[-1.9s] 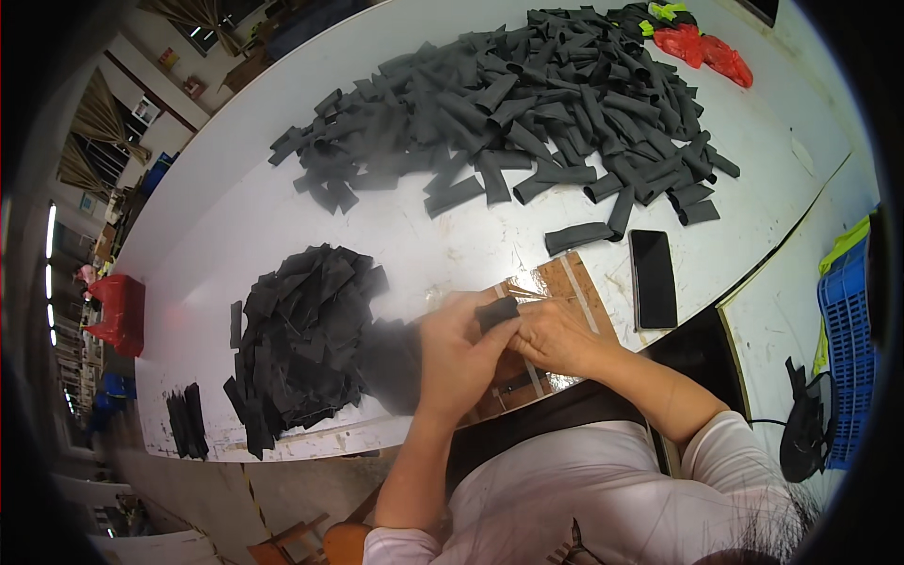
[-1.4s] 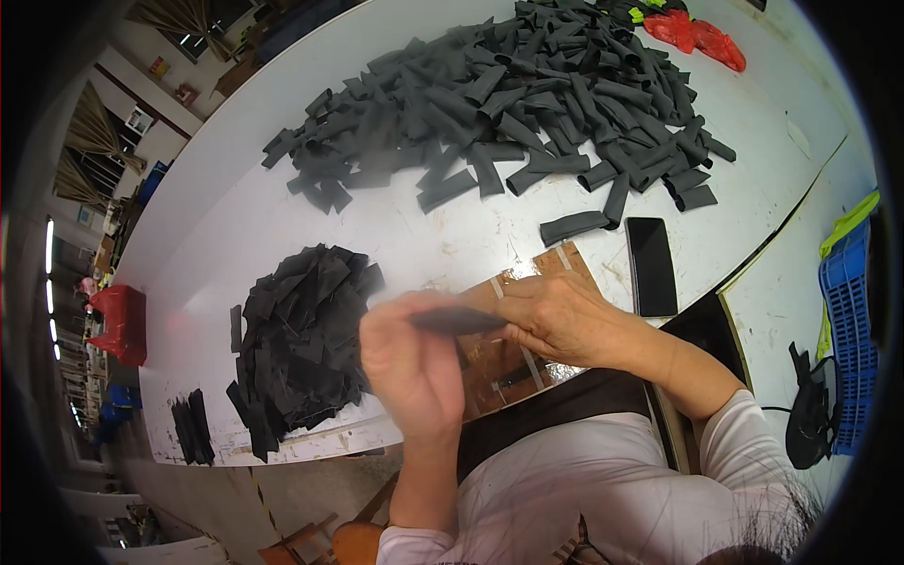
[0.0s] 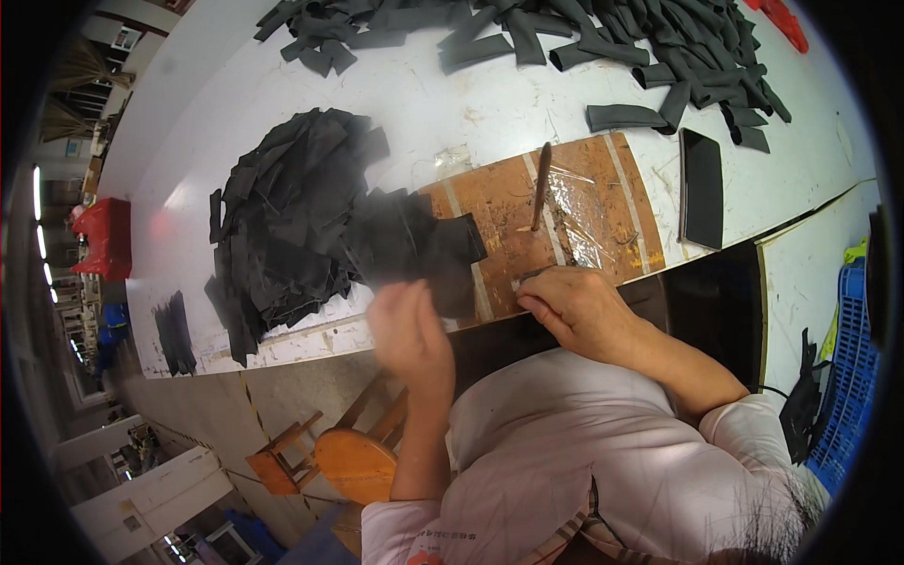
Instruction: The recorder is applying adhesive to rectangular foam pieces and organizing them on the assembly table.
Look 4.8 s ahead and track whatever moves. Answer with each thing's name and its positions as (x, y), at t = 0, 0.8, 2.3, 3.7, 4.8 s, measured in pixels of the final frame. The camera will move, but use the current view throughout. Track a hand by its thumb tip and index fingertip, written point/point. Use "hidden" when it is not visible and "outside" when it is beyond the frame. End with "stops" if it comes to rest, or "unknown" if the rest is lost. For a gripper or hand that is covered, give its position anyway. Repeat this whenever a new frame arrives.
dark gray fabric sleeve: (451, 287) (506, 346) (532, 301) (478, 269) (486, 273)
left hand: (420, 296)/(418, 286) (485, 321)/(469, 290) (502, 324)/(501, 315) (493, 300)/(484, 290) (483, 299)/(478, 296)
right hand: (530, 302)/(530, 296) (509, 327)/(526, 330) (548, 322)/(559, 326) (523, 297)/(511, 285) (510, 296)/(507, 284)

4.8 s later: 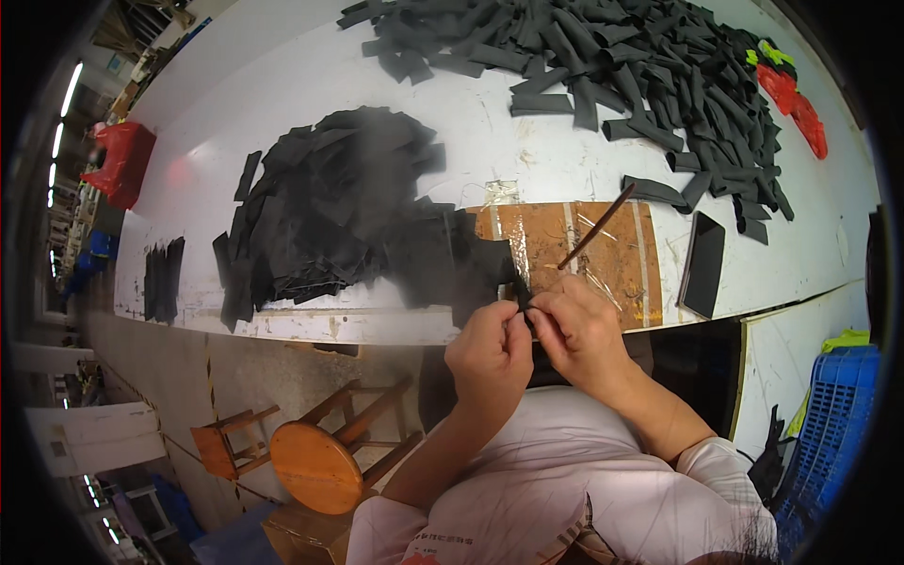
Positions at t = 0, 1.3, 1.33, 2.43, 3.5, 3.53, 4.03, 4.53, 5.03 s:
dark gray fabric sleeve: (521, 294) (559, 304) (555, 303) (576, 219) (547, 213) (557, 213) (584, 222) (581, 212) (570, 223)
left hand: (514, 316)/(512, 311) (549, 317)/(538, 257) (547, 315)/(540, 262) (549, 205)/(571, 181) (544, 232)/(540, 221) (552, 231)/(548, 218) (617, 235)/(618, 217) (571, 186)/(569, 174) (544, 219)/(549, 202)
right hand: (540, 317)/(540, 305) (575, 297)/(578, 296) (574, 296)/(579, 295) (590, 206)/(596, 237) (577, 251)/(582, 226) (578, 252)/(582, 230) (590, 250)/(582, 241) (590, 242)/(584, 224) (589, 252)/(597, 247)

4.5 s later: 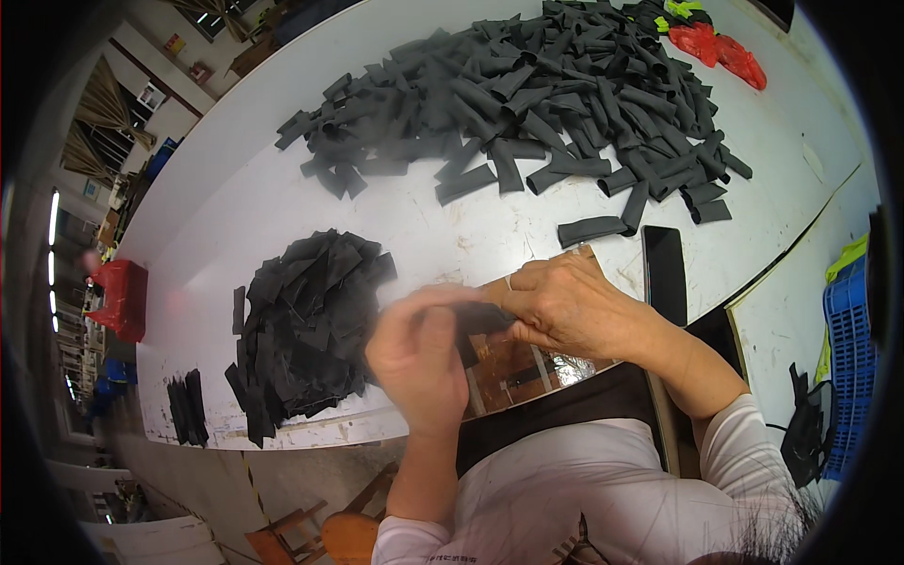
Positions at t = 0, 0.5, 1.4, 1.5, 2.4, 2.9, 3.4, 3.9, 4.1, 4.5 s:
dark gray fabric sleeve: hidden hidden (449, 387) (445, 385) (483, 366) (460, 373) (472, 352) (464, 395) (472, 428) (492, 427)
dark gray fabric sleeve: hidden hidden hidden hidden hidden hidden (505, 322) (507, 360) (493, 372) (493, 372)
left hand: (443, 320)/(450, 299) (455, 330)/(457, 312) (415, 384)/(404, 380) (447, 387)/(429, 385) (422, 389)/(399, 383) (432, 391)/(431, 382) (410, 366)/(416, 365) (440, 397)/(454, 401) (450, 411)/(469, 413) (440, 417)/(455, 404)
right hand: (507, 330)/(501, 313) (512, 337)/(521, 326) (509, 383)/(508, 380) (489, 385)/(490, 381) (510, 386)/(511, 371) (486, 386)/(477, 377) (492, 375)/(490, 344) (487, 415)/(488, 400) (497, 420)/(491, 414) (501, 418)/(503, 411)

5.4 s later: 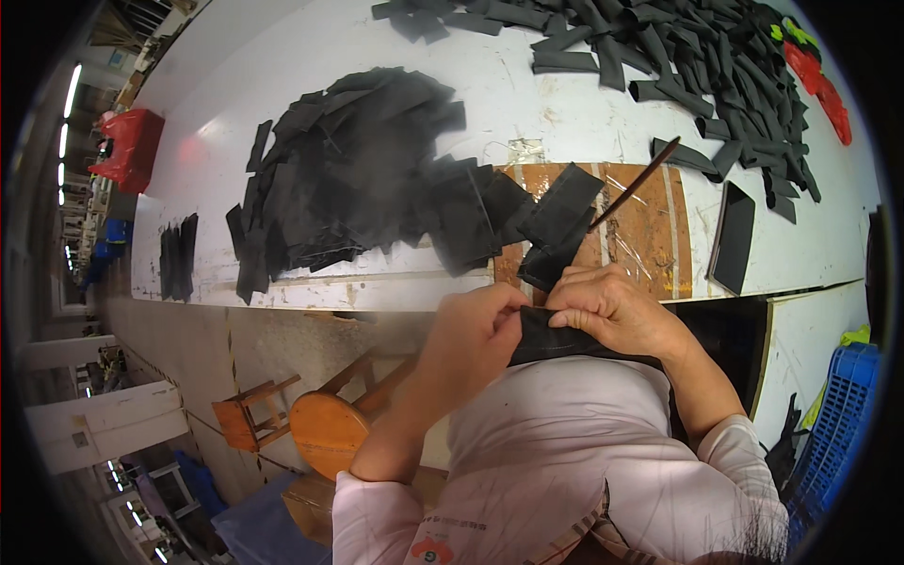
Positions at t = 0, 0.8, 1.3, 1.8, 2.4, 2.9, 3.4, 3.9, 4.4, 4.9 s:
dark gray fabric sleeve: (548, 336) (551, 274) (564, 262) (594, 250) (608, 168) (607, 186) (585, 157) (608, 178) (601, 159) (605, 177)
left hand: (517, 318)/(522, 309) (545, 275)/(535, 262) (555, 271)/(548, 237) (578, 265)/(588, 239) (570, 154)/(593, 132) (603, 191)/(590, 163) (577, 169)/(581, 158) (638, 193)/(630, 174) (573, 127)/(589, 118) (570, 145)/(574, 140)
right hand: (551, 323)/(556, 312) (568, 270)/(567, 266) (576, 257)/(577, 265) (615, 260)/(617, 261) (630, 150)/(633, 181) (606, 174)/(607, 195) (612, 200)/(624, 174) (605, 209)/(605, 206) (615, 204)/(615, 198) (611, 214)/(616, 213)

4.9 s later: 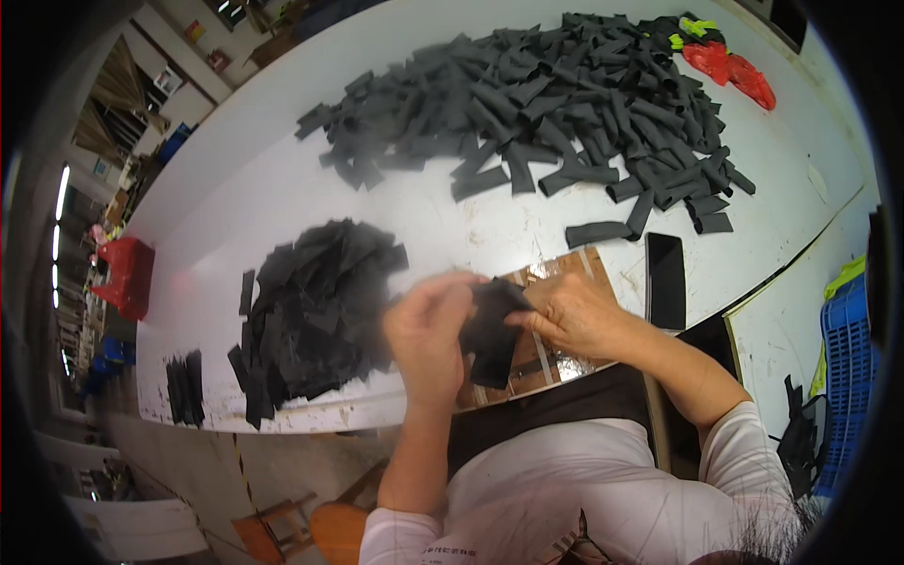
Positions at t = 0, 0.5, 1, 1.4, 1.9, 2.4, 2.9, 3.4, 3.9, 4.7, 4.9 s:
dark gray fabric sleeve: (493, 360) (493, 360) (494, 334) (473, 338) (490, 372) (513, 407) (488, 370) (493, 364) (499, 342) (512, 365) (516, 361)
left hand: (456, 290)/(463, 281) (420, 365)/(395, 355) (486, 356)/(485, 332) (458, 337)/(455, 329) (481, 397)/(458, 369) (466, 370)/(472, 356) (484, 385)/(480, 382) (488, 365)/(480, 361) (489, 359)/(482, 341) (505, 372)/(498, 350) (513, 368)/(499, 346)
right hand: (515, 321)/(526, 314) (572, 218)/(572, 221) (562, 349)/(564, 355) (529, 374)/(533, 375) (497, 364)/(497, 374) (506, 399)/(517, 395) (502, 382)/(505, 364) (515, 359)/(512, 354) (514, 359)/(519, 363) (526, 364)/(537, 365) (532, 355)/(544, 358)

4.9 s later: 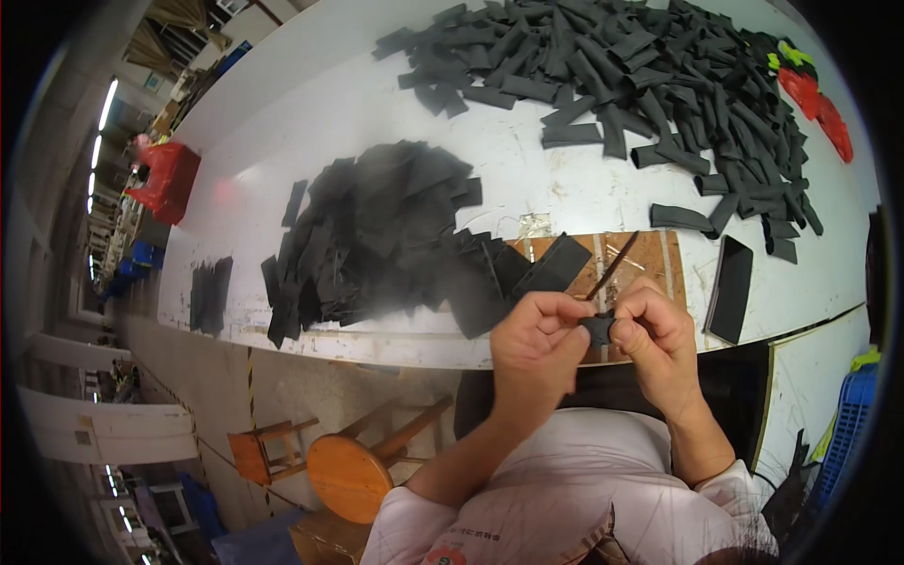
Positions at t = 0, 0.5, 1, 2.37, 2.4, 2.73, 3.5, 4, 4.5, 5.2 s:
dark gray fabric sleeve: (599, 329) (589, 444) (586, 265) (604, 255) (600, 259) (611, 259) (578, 255) hidden hidden hidden
dark gray fabric sleeve: (555, 268) (555, 268) hidden hidden hidden hidden hidden (539, 275) (559, 353) (571, 324)
left hand: (587, 336)/(579, 308) (523, 405)/(610, 305) (571, 266)/(589, 244) (621, 270)/(620, 259) (620, 269)/(619, 257) (605, 249)/(612, 228) (566, 284)/(568, 276) (517, 285)/(515, 282) (524, 345)/(530, 331) (556, 354)/(557, 345)
right hand: (615, 327)/(623, 333) (628, 364)/(643, 347) (601, 261)/(603, 283) (605, 288)/(616, 283) (603, 285)/(615, 284) (601, 279)/(617, 276) (608, 297)/(615, 278) (639, 250)/(639, 254) (577, 345)/(580, 350) (584, 356)/(590, 332)

